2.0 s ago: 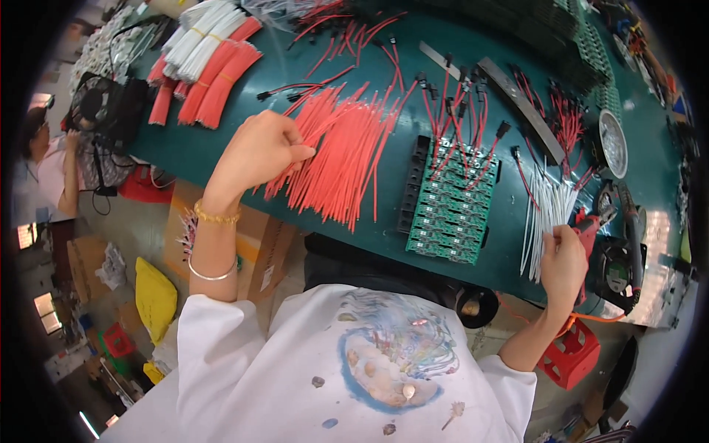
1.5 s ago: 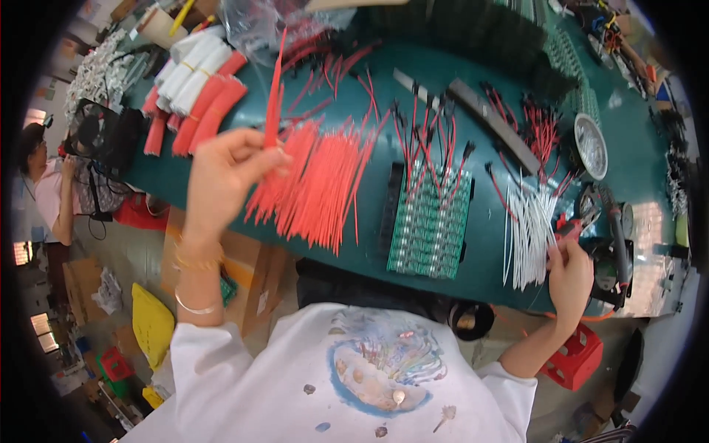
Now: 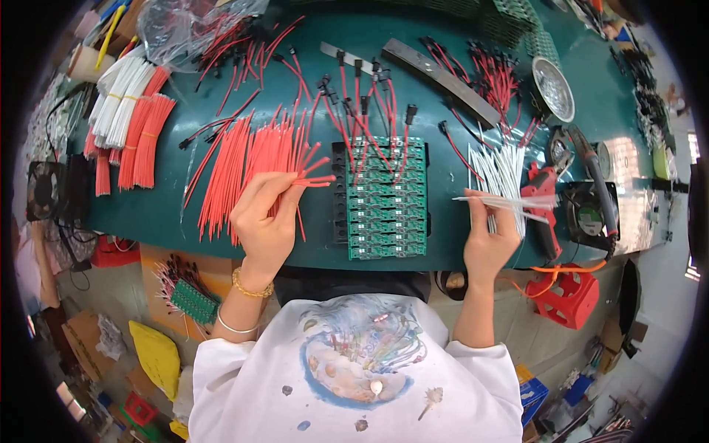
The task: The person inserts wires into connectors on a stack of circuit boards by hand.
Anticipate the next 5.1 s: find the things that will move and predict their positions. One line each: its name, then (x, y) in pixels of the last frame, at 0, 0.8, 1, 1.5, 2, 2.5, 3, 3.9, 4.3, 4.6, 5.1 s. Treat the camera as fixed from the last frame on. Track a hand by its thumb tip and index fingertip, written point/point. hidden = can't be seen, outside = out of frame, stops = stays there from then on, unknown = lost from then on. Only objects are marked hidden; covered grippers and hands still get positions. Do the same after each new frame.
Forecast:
bunch of red wires: (308, 175) (387, 127) (376, 119) (405, 91) (408, 94) (410, 91) (406, 88) (409, 99) (408, 101) (401, 97) (398, 91)
bunch of white wires: (507, 203) (451, 165) (462, 148) (445, 107) (436, 119) (434, 118) (438, 117) (442, 110) (438, 108) (430, 113) (427, 117)
left hand: (291, 181)/(289, 176) (363, 156)/(352, 149) (365, 155)/(354, 146) (372, 127)/(363, 119) (372, 129)/(367, 125) (372, 129)/(368, 122) (375, 127)/(372, 119) (375, 135)/(371, 127) stops
right hand: (475, 197)/(477, 197) (405, 159)/(403, 140) (407, 148)/(412, 134) (400, 134)/(408, 127) (400, 137)/(402, 126) (400, 138)/(402, 125) (402, 134)/(406, 126) (402, 139)/(408, 130) stops

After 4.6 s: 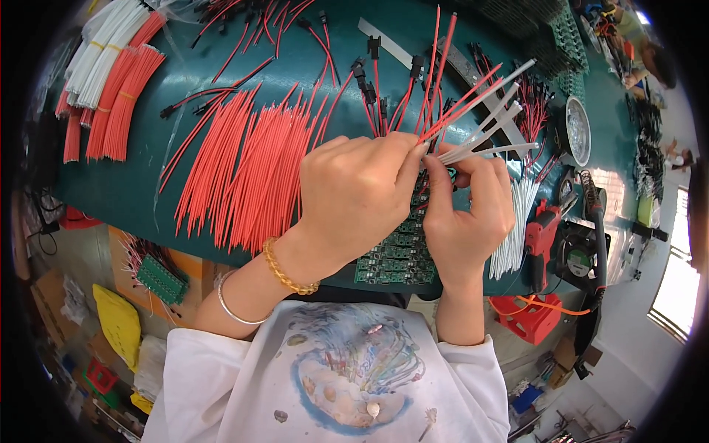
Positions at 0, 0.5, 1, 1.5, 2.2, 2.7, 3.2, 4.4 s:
bunch of red wires: (452, 113) (454, 107) (445, 97) (448, 112) (454, 123) (463, 136) (458, 129) (435, 125)
bunch of white wires: (479, 141) (475, 144) (473, 151) (483, 152) (484, 142) (484, 157) (469, 172) (457, 119)
left hand: (412, 150)/(409, 144) (415, 150)/(411, 141) (398, 148)/(395, 135) (396, 153)/(396, 140) (405, 158)/(402, 148) (403, 158)/(407, 150) (408, 165)/(411, 155) (397, 171)/(392, 163)
right hand: (433, 161)/(447, 153) (435, 163)/(448, 154) (435, 161)/(450, 155) (436, 162)/(450, 161) (434, 166)/(449, 159) (430, 170)/(447, 166) (434, 173)/(444, 168) (426, 171)/(441, 160)

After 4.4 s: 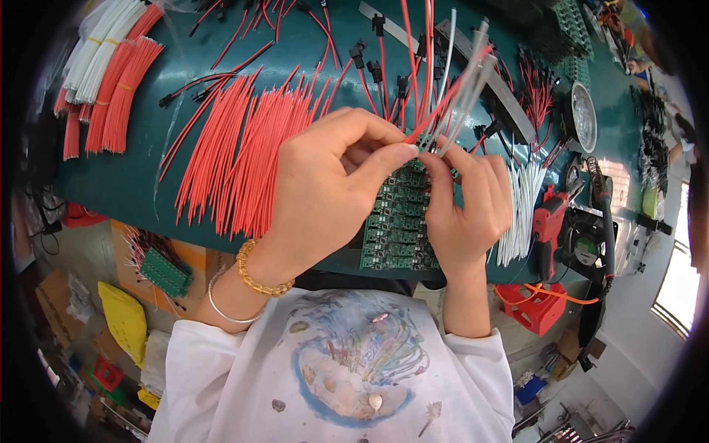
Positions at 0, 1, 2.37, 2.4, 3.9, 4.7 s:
bunch of red wires: (441, 105) (479, 153) (470, 166) (471, 165) (426, 95) (426, 95)
bunch of white wires: (463, 100) (486, 196) (483, 193) (483, 194) (446, 100) (446, 100)
left hand: (402, 151)/(397, 143) (415, 158)/(415, 152) (409, 177)/(405, 170) (410, 177)/(407, 171) (251, 187)/(240, 168) (217, 165)/(209, 168)
right hand: (432, 152)/(448, 141) (429, 177)/(449, 172) (429, 182)/(442, 178) (429, 182)/(442, 178) (421, 175)/(440, 170) (520, 218)/(527, 225)

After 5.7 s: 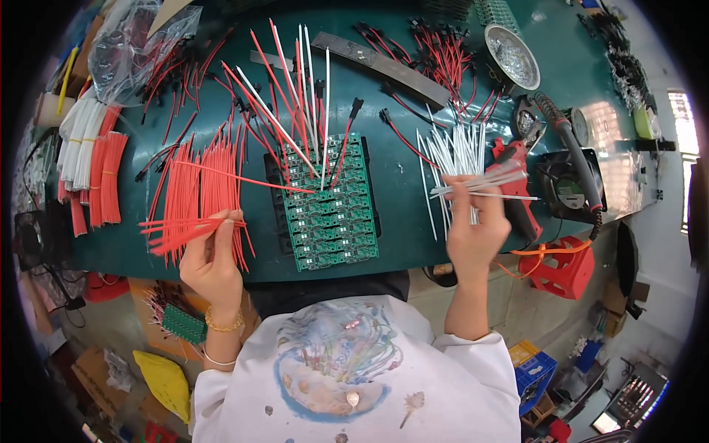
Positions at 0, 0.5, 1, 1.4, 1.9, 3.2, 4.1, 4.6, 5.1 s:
bunch of red wires: (188, 229) (351, 151) (325, 105) (352, 93) (354, 90) (367, 93) (369, 93) (359, 92) (370, 85)
bunch of white wires: (484, 184) (481, 199) (447, 113) (412, 99) (412, 98) (398, 104) (398, 102) (406, 97) (418, 96)
left hand: (226, 221)/(226, 213) (358, 189)/(355, 180) (339, 136)/(329, 130) (342, 125)/(334, 117) (344, 124)/(336, 117) (343, 134)/(335, 129) (347, 133)/(334, 127) (346, 135)/(333, 130) (347, 132)/(339, 126)
right hand: (463, 184)/(464, 183) (436, 192)/(437, 191) (394, 130)/(403, 124) (372, 125)/(385, 122) (373, 123)/(384, 121) (371, 136)/(376, 130) (371, 139)/(377, 132) (372, 137)/(379, 131) (375, 136)/(385, 132)

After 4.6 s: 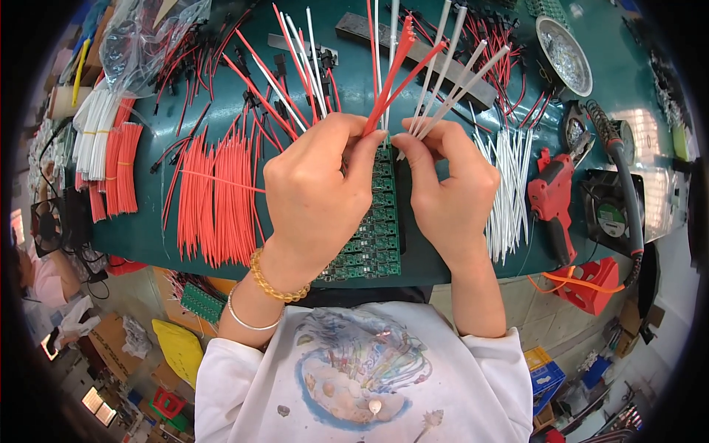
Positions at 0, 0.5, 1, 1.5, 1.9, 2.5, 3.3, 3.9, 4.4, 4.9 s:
bunch of red wires: (390, 86) (404, 78) (403, 91) (417, 104) (412, 108) (416, 102) (421, 95) (417, 120) (419, 129) (425, 113)
bunch of white wires: (445, 94) (460, 95) (459, 117) (445, 110) (434, 105) (441, 109) (484, 115) (469, 154) (461, 148) (434, 117)
left hand: (374, 135)/(359, 130) (375, 132)/(365, 124) (371, 150)/(364, 142) (375, 148)/(368, 142) (373, 146)/(366, 141) (374, 149)/(369, 144) (375, 151)/(370, 140) (373, 164)/(370, 157) stops
right hand: (404, 138)/(412, 133) (407, 138)/(419, 135) (405, 153)/(419, 150) unknown

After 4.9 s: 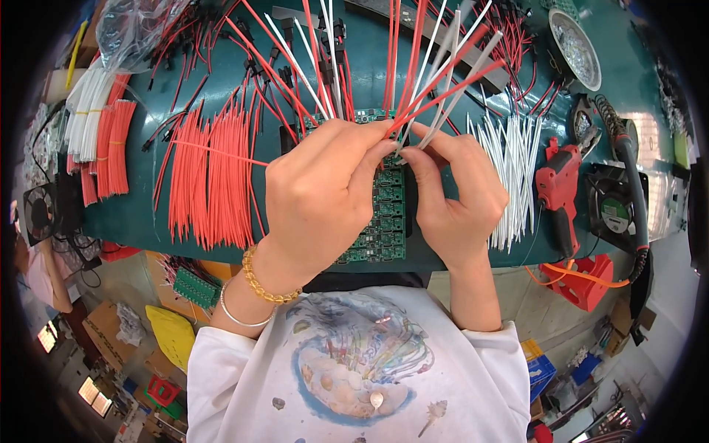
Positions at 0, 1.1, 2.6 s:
bunch of red wires: (438, 89) (433, 134) (410, 102)
bunch of white wires: (445, 94) (460, 111) (484, 89)
left hand: (380, 143)/(382, 131) (380, 160)/(377, 153) (391, 166)/(374, 170)
right hand: (410, 149)/(421, 141) (412, 157)/(423, 158) (471, 147)/(480, 138)

